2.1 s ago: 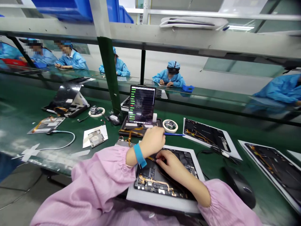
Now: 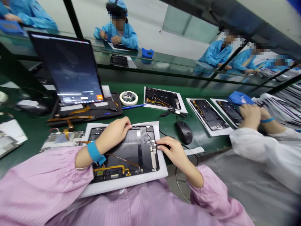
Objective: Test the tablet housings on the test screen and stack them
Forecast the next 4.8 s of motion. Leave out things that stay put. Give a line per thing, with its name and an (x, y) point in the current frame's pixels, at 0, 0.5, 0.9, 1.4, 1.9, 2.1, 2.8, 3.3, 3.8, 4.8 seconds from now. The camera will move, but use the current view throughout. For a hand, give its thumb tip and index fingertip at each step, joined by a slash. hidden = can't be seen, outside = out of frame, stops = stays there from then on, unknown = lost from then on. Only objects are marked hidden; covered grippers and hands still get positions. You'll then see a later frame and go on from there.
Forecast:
black tablet housing on white foam sheet: (123, 154) (133, 152) (132, 153) (126, 155) stops
left hand: (132, 126)/(131, 128) (138, 128)/(137, 128) (137, 129)/(138, 129) (137, 129)/(136, 130) (137, 130)/(136, 130) (137, 130)/(137, 130) (75, 101)/(66, 98) (62, 86)/(60, 83) (62, 71)/(60, 67) (145, 125)/(140, 128)
right hand: (160, 147)/(156, 145) (162, 145)/(159, 144) (163, 147)/(159, 149) (167, 145)/(164, 144) (162, 148)/(159, 146) (161, 148)/(159, 146) (161, 147)/(158, 143) (161, 147)/(159, 142) (161, 147)/(159, 143) (161, 147)/(157, 144)

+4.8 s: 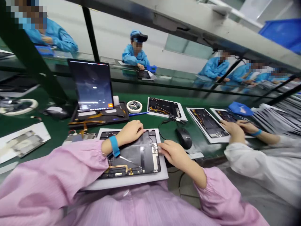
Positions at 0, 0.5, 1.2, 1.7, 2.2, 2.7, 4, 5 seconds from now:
black cable with straight plug: (161, 147) (169, 165) stops
black cable with right-angle plug: (160, 131) (166, 140) (167, 148) (162, 151) (163, 153) (163, 153) (162, 148) (157, 142)
right hand: (161, 149)/(157, 147) (172, 145)/(170, 138) (164, 148)/(165, 148) (158, 152)/(157, 143) (182, 138)/(186, 130) (182, 136)/(187, 128) (159, 146)/(162, 153) (159, 152)/(157, 143)

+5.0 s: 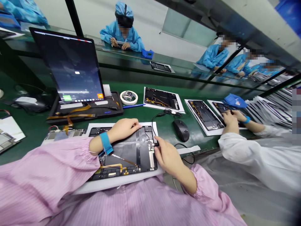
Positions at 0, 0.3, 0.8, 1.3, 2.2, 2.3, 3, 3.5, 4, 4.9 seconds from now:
black tablet housing on white foam sheet: (122, 152) (122, 152) (129, 151) (126, 151) (125, 151) (126, 151) (114, 155) stops
blue pen-shaped pry tool: (134, 105) (134, 105) (134, 105) (134, 105) (134, 105) (134, 105) (134, 106) (171, 128) (165, 135) (132, 108)
orange flex ribbon cable: hidden hidden hidden hidden hidden hidden (92, 144) (92, 144) (106, 145) (103, 145)
left hand: (142, 126)/(136, 129) (141, 125)/(135, 129) (143, 125)/(138, 127) (143, 125)/(138, 127) (142, 125)/(137, 127) (142, 125)/(137, 127) (58, 83)/(54, 79) (73, 93)/(62, 94) (114, 146)/(104, 142) (103, 144)/(103, 146)
right hand: (156, 147)/(154, 137) (166, 141)/(164, 133) (175, 130)/(183, 118) (176, 129)/(185, 118) (158, 142)/(155, 142) (157, 143)/(155, 143) (145, 106)/(143, 105) (156, 130)/(159, 130) (152, 135)/(154, 137) (139, 103)/(135, 98)

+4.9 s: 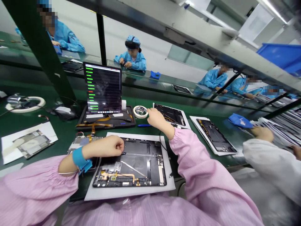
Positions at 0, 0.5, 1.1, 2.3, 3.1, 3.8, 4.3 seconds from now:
black tablet housing on white foam sheet: (133, 163) (133, 163) (144, 105) (130, 95) stops
black tablet housing on white foam sheet: (170, 115) (170, 115) (170, 115) (171, 114) (130, 157) (135, 155) (137, 156)
orange flex ribbon cable: (121, 153) (120, 153) (107, 109) (121, 125) (103, 114) (122, 147) (122, 148)
left hand: (119, 154)/(119, 155) (122, 153)/(121, 154) (106, 110)/(106, 111) (122, 129)/(120, 129) (107, 112)/(105, 113) (124, 144)/(123, 147) (122, 147)/(124, 149)
right hand: (150, 118)/(146, 114) (142, 129)/(141, 126) (158, 98)/(157, 101) (184, 112)/(186, 112) (167, 139)/(166, 135) (149, 147)/(146, 140) (127, 149)/(128, 149)

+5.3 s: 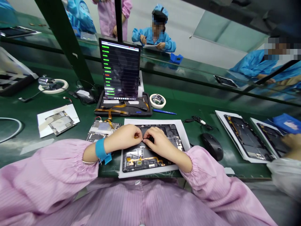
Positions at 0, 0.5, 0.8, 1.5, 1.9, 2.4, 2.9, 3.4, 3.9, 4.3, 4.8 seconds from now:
black tablet housing on white foam sheet: (153, 148) (153, 148) (153, 148) (153, 148) (153, 148) (153, 148) (153, 148) (153, 148) (153, 148) (153, 148) (160, 149)
orange flex ribbon cable: (142, 140) (142, 141) (142, 141) (142, 141) (142, 141) (142, 141) (141, 141) (141, 139) (134, 137) (134, 137) hidden
left hand: (140, 139)/(141, 142) (142, 141)/(143, 143) (141, 140)/(142, 143) (140, 140)/(141, 144) (142, 140)/(141, 144) (141, 140)/(141, 143) (139, 140)/(140, 143) (139, 140)/(140, 142) (142, 116)/(142, 109) (132, 95)/(130, 82) (159, 123)/(159, 120)
right hand: (145, 140)/(145, 140) (144, 140)/(145, 140) (145, 141)/(145, 140) (145, 141)/(145, 141) (145, 141)/(145, 141) (144, 142)/(144, 141) (144, 141)/(144, 141) (145, 141)/(144, 141) (146, 139)/(146, 140) (147, 138)/(145, 140) (142, 180)/(143, 180)

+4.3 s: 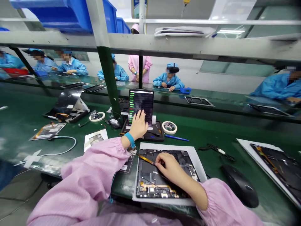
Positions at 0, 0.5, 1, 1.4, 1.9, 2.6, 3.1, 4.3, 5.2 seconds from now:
black tablet housing on white foam sheet: (168, 174) (171, 174) (167, 171) (165, 176) (168, 176) (170, 182) (170, 182) (177, 185) (170, 181)
black cable with straight plug: hidden (221, 198) (221, 198) (217, 201) (210, 185) (215, 193) (209, 192) stops
left hand: (146, 123)/(145, 114) (169, 148)/(169, 145) (175, 153)/(172, 152) (175, 155)/(172, 153) (178, 156)/(174, 156) (182, 163)/(178, 162) stops
right hand: (158, 163)/(157, 164) (153, 210)/(154, 210) (149, 217)/(151, 214) (219, 208)/(214, 200) (210, 189)/(206, 188) (215, 193)/(206, 187) (208, 193)/(201, 187) (207, 192)/(199, 187) (211, 192)/(205, 187)

